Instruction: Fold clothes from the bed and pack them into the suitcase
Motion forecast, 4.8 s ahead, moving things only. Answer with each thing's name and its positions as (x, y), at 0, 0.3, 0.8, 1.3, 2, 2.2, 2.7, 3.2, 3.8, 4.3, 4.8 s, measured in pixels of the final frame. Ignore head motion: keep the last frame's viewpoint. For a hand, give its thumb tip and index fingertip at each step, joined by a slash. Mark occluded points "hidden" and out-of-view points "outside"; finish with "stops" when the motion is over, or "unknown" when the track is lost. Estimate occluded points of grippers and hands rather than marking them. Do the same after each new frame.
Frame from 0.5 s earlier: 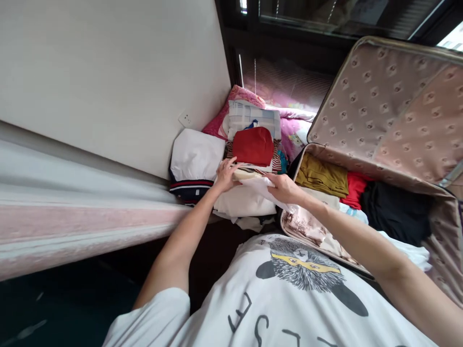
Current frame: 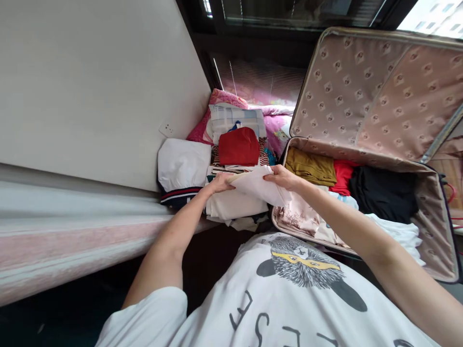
cream folded garment: (234, 178) (241, 165) (249, 165) (233, 183) (326, 175) (326, 200) (316, 216) (320, 217) stops
white T-shirt with red print: (259, 186) (278, 172) (246, 175) (238, 194) (238, 194) (238, 194) (238, 194) (238, 194) (241, 192) (240, 180) (351, 189)
left hand: (234, 188)/(235, 181) (239, 181)/(241, 175) (222, 175)/(223, 173) unknown
right hand: (262, 180)/(260, 179) (290, 156)/(290, 154) (273, 175)/(267, 172) (248, 205)/(249, 191) (365, 185)/(354, 181) (355, 224)/(347, 223) (337, 239)/(325, 225) (323, 234)/(314, 213) (261, 215)/(255, 207) (264, 188)/(258, 185) (385, 184)/(382, 186)

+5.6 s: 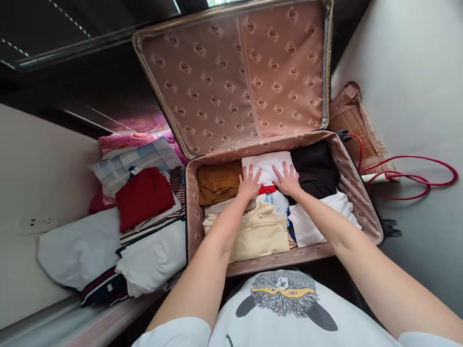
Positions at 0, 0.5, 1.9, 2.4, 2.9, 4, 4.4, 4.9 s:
off-white folded garment: (154, 258) (154, 258) (161, 286) (237, 261) (269, 206) (272, 203) stops
white hair dryer with red cord: (375, 177) (375, 177) (375, 177) (375, 177) (375, 177) (375, 177) (368, 179) (406, 174)
left hand: (262, 184)/(261, 169) (214, 229)/(221, 220) (121, 296)/(135, 289) (209, 263)/(210, 257) (252, 195)/(248, 182) (261, 215)/(261, 198) (262, 215)/(262, 197) (265, 204)/(259, 189)
right hand: (274, 181)/(275, 166) (268, 192)/(269, 175) (168, 259)/(172, 257) (271, 245)/(270, 241) (290, 186)/(292, 175) (376, 170)/(368, 169) (371, 177)/(375, 184) (454, 170)/(460, 182)

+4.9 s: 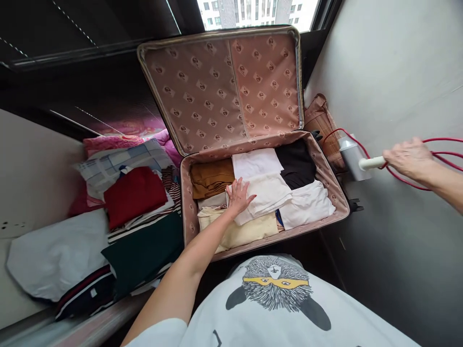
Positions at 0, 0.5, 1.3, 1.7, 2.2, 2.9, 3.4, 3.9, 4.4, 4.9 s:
off-white folded garment: (260, 196) (262, 198) (220, 197) (220, 197) (219, 196) (214, 201) stops
white hair dryer with red cord: (358, 159) (365, 163) (267, 180) (267, 177) stops
left hand: (253, 195)/(248, 183) (261, 188)/(259, 182) (201, 207)/(199, 201) (203, 208)/(200, 203) (207, 215)/(199, 205) (254, 211)/(257, 200) (238, 196)/(236, 182) (247, 216)/(251, 206) (255, 226)/(259, 212) (250, 225)/(256, 214)
right hand: (388, 155)/(392, 163) (429, 188)/(435, 189) (270, 206)/(274, 202) (265, 204)/(268, 200) (320, 166)/(321, 162) (325, 154)/(327, 156) (261, 222)/(260, 215) (293, 183)/(287, 181) (260, 159)/(271, 154) (264, 160)/(272, 147)

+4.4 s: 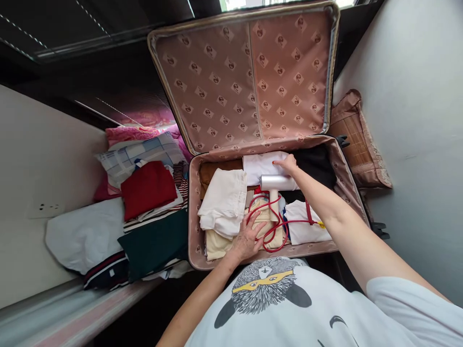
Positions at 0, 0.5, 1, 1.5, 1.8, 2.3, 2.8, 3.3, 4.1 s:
white T-shirt with red print: (264, 166) (264, 166) (270, 165) (270, 165) (265, 165) (262, 166) (230, 181) (229, 206) (232, 207)
left hand: (261, 238)/(266, 224) (256, 236)/(263, 225) (256, 244)/(264, 233) (256, 246)/(264, 238) (256, 249)/(264, 242) (256, 251)/(264, 244) (197, 199)/(223, 194) (226, 222)/(223, 220) (238, 218)/(231, 211)
right hand: (273, 163)/(286, 158) (278, 165)/(288, 151) (250, 180)/(251, 168) (256, 172)/(255, 170) (258, 168)/(259, 162) (272, 163)/(268, 157) (247, 183)/(246, 178) (231, 216)/(238, 207) (231, 208)/(236, 206)

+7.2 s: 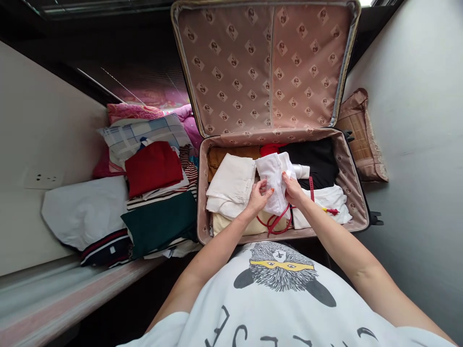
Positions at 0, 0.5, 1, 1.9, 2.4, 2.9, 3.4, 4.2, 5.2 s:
white T-shirt with red print: (276, 180) (266, 183) (281, 180) (281, 195) (279, 194) (279, 194) (279, 193) (278, 192) (276, 193)
left hand: (273, 189)/(267, 180) (247, 179)/(252, 183) (241, 183)/(240, 183) (227, 207)/(222, 197) (228, 201)/(223, 189) (221, 208)/(224, 194) (242, 194)/(244, 179) (214, 177)/(220, 172) (224, 202)/(219, 207)
right hand: (280, 171)/(276, 178) (279, 167)/(276, 175) (329, 160)/(319, 166) (334, 188)/(337, 178) (307, 184)/(307, 176) (333, 177)/(329, 176) (281, 187)/(277, 182) (261, 170)/(259, 171) (263, 180)/(260, 180)

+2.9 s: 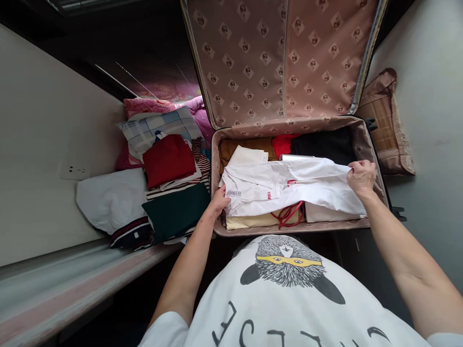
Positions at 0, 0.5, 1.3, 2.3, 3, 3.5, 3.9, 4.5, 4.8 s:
left hand: (233, 200)/(235, 186) (253, 186)/(255, 171) (225, 169)/(231, 164) (235, 194)/(230, 199) (239, 194)/(237, 199) stops
right hand: (350, 169)/(345, 169) (294, 179)/(289, 174) (272, 162)/(270, 163) (275, 172)/(271, 173) (240, 192)/(242, 193) stops

